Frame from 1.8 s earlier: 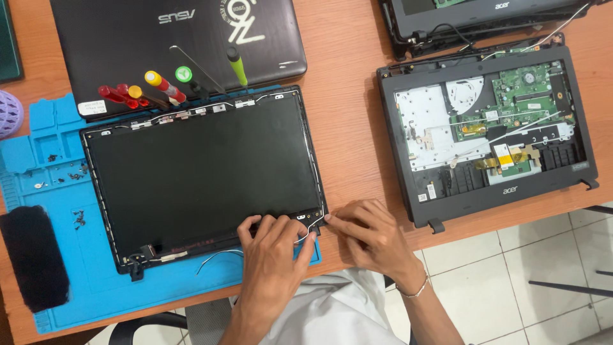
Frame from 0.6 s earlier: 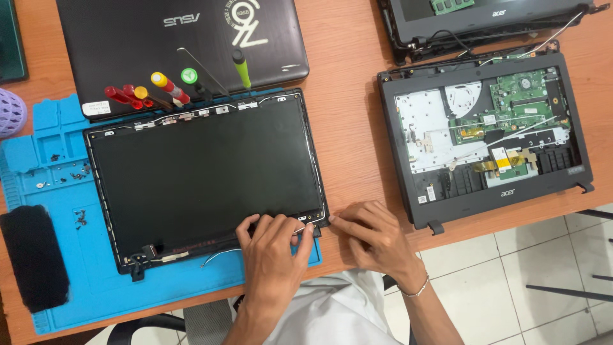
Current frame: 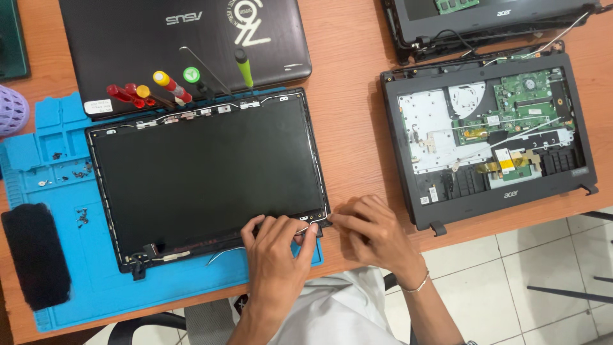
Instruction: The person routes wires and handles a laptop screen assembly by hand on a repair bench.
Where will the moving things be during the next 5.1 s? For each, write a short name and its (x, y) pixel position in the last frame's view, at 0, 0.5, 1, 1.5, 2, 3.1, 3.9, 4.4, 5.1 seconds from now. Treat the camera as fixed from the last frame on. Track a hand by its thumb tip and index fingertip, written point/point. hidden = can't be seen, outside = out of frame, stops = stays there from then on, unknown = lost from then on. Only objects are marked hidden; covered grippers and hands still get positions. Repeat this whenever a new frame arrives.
left hand: (315, 228)/(307, 235) (313, 226)/(308, 236) (313, 226)/(307, 238) (311, 228)/(304, 240) (313, 230)/(306, 240) (314, 224)/(307, 235) (315, 228)/(324, 207) (314, 223)/(326, 213) (307, 223)/(325, 214)
right hand: (352, 228)/(334, 218) (362, 230)/(339, 216) (356, 231)/(336, 219) (354, 233)/(333, 218) (356, 234)/(337, 217) (352, 235)/(335, 217) (347, 233)/(335, 216) (349, 235)/(335, 216) (350, 242)/(335, 221)

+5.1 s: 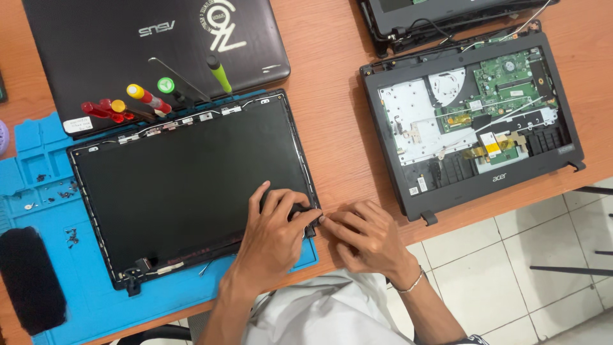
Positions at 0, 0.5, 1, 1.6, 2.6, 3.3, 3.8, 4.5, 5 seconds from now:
left hand: (298, 225)/(316, 214) (309, 235)/(300, 222) (301, 229)/(301, 222) (305, 221)/(304, 220) (308, 223)/(306, 222) (303, 230)/(314, 214) (305, 232)/(314, 212) (299, 238)/(313, 215) (308, 230)/(308, 219)

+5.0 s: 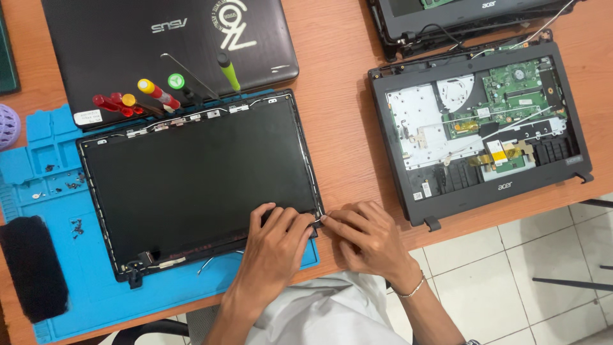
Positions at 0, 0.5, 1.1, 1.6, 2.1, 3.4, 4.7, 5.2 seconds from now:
left hand: (311, 231)/(311, 220) (309, 229)/(310, 218) (303, 227)/(306, 219) (295, 229)/(308, 223) (294, 228)/(305, 218) (298, 232)/(308, 219) (288, 236)/(303, 227) (301, 233)/(297, 224)

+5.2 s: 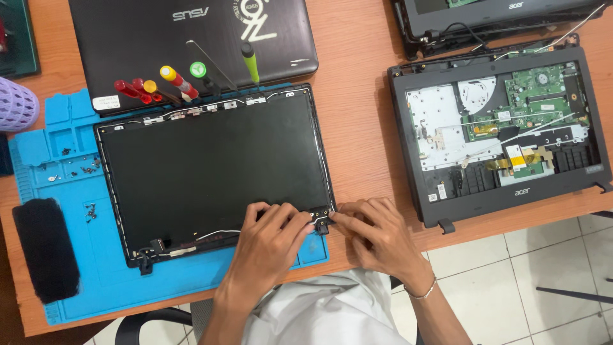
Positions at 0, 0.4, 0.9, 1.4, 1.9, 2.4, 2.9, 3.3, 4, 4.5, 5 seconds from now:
left hand: (310, 228)/(308, 219) (309, 235)/(306, 225) (316, 223)/(310, 220) (307, 231)/(312, 223) (314, 225)/(314, 219) (312, 229)/(310, 222) (312, 227)/(313, 223) (319, 218)/(312, 216) (313, 226)/(321, 217) (322, 219)/(320, 216) (312, 229)/(320, 216)

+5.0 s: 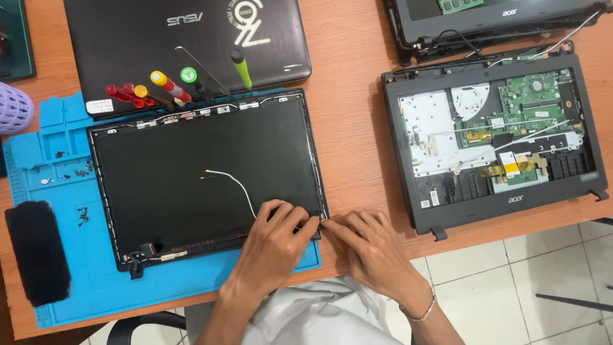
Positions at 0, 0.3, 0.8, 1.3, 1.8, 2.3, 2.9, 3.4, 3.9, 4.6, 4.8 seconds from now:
left hand: (306, 232)/(313, 219) (297, 238)/(312, 221) (301, 239)/(315, 222) (302, 240)/(315, 220) (289, 244)/(315, 223) (295, 241)/(309, 225) (305, 234)/(305, 230) (307, 232)/(305, 229) (309, 229)/(302, 227) (302, 235)/(309, 227) (308, 229)/(316, 222)
right hand: (354, 248)/(328, 221) (353, 247)/(328, 219) (358, 248)/(329, 220) (358, 246)/(334, 224) (351, 242)/(329, 220) (337, 241)/(326, 222) (351, 238)/(329, 217) (343, 236)/(328, 222) stops

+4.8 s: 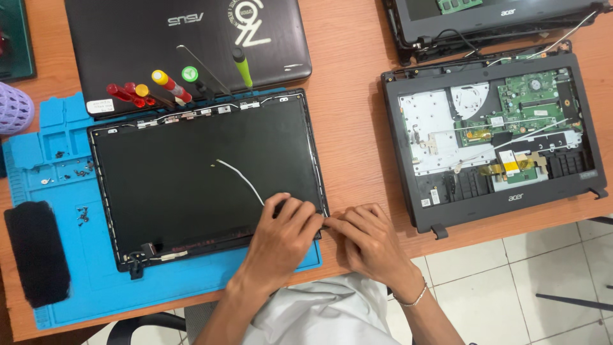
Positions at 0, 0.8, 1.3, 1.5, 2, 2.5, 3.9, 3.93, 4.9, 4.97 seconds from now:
left hand: (308, 228)/(316, 220) (312, 222)/(314, 220) (314, 219)/(314, 219) (314, 219)/(315, 220) (314, 216)/(313, 218) (301, 231)/(314, 225) (304, 218)/(313, 214) (306, 219)/(314, 215) (310, 225)/(311, 225) (311, 226)/(312, 225)
right hand: (347, 234)/(329, 220) (349, 236)/(329, 222) (348, 236)/(327, 224) (347, 234)/(329, 222) (341, 233)/(328, 221) (348, 238)/(329, 217) (333, 237)/(327, 226) (333, 237)/(328, 226) (332, 231)/(330, 224) (331, 231)/(329, 223)

